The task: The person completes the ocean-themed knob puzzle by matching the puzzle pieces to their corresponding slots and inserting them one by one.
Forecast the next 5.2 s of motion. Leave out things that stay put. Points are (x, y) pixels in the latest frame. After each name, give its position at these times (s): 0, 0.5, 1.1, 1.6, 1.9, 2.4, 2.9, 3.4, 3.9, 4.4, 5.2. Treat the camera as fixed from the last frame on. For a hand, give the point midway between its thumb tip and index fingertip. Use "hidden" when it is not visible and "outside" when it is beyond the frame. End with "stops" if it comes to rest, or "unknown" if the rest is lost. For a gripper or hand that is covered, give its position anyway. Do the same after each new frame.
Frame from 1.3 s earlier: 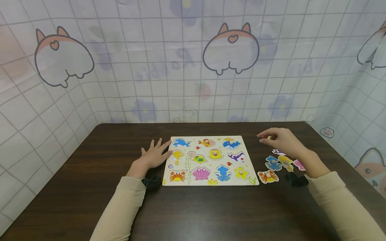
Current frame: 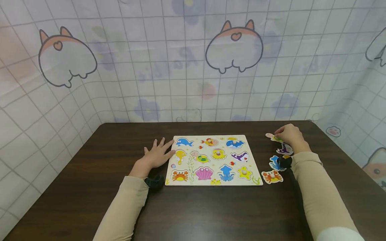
green and yellow turtle puzzle piece: (274, 138) (274, 137) (272, 134) (264, 132) (258, 131) (244, 134) (230, 139) (217, 145) (207, 151) (201, 156) (200, 157)
right hand: (272, 134) (274, 137) (270, 133) (262, 132) (256, 131) (243, 133) (230, 139) (217, 144) (206, 149) (203, 154) (199, 156)

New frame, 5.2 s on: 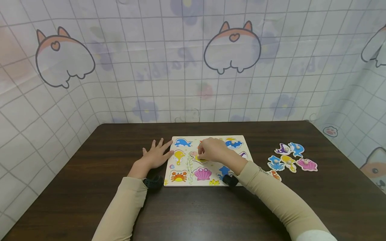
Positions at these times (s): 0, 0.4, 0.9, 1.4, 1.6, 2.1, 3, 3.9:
orange crab puzzle piece: (274, 175) (274, 175) (274, 175) (274, 175) (274, 175) (274, 175) (271, 177) (268, 169)
right hand: (198, 156) (197, 157) (197, 156) (206, 152) (214, 157) (237, 166) (264, 174) (263, 169)

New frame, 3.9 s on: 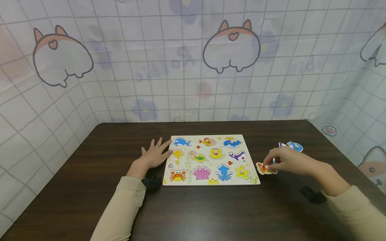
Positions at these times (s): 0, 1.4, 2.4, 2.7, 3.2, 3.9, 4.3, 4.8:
orange crab puzzle piece: (267, 168) (210, 162) (189, 170) (182, 171) (179, 176) stops
right hand: (262, 168) (208, 161) (186, 168) (181, 169) (178, 173) (176, 174) (176, 174) (181, 171)

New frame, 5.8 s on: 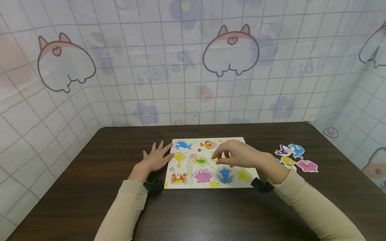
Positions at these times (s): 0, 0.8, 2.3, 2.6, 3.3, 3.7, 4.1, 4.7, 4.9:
blue squid puzzle piece: (277, 161) (277, 161) (275, 164) (274, 162) (263, 157) (249, 159) (238, 162) (227, 171) (226, 172)
right hand: (214, 161) (251, 154) (270, 162) (270, 160) (260, 156) (246, 158) (235, 161) (224, 169) (222, 170)

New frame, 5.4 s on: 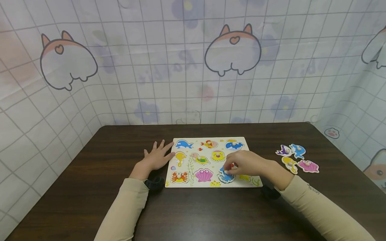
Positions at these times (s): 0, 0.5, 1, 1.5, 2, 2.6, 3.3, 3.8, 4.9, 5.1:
purple whale puzzle piece: (284, 151) (284, 151) (284, 151) (284, 151) (284, 151) (284, 151) (284, 151) (284, 151) (278, 144) (275, 143)
right hand: (224, 171) (223, 172) (223, 172) (225, 170) (239, 157) (268, 138) (282, 148) (283, 151) (276, 145) (273, 144)

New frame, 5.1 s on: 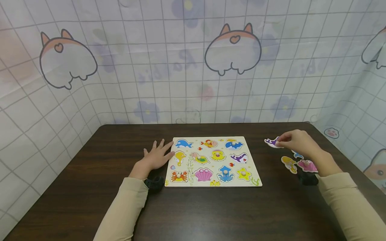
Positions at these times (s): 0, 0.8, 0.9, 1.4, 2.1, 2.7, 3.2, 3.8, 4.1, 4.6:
purple whale puzzle piece: (274, 143) (256, 149) (255, 150) (246, 156) (240, 159) stops
right hand: (272, 144) (254, 149) (254, 150) (246, 156) (239, 159) (237, 158) (238, 158) (238, 158) (240, 157) (254, 150)

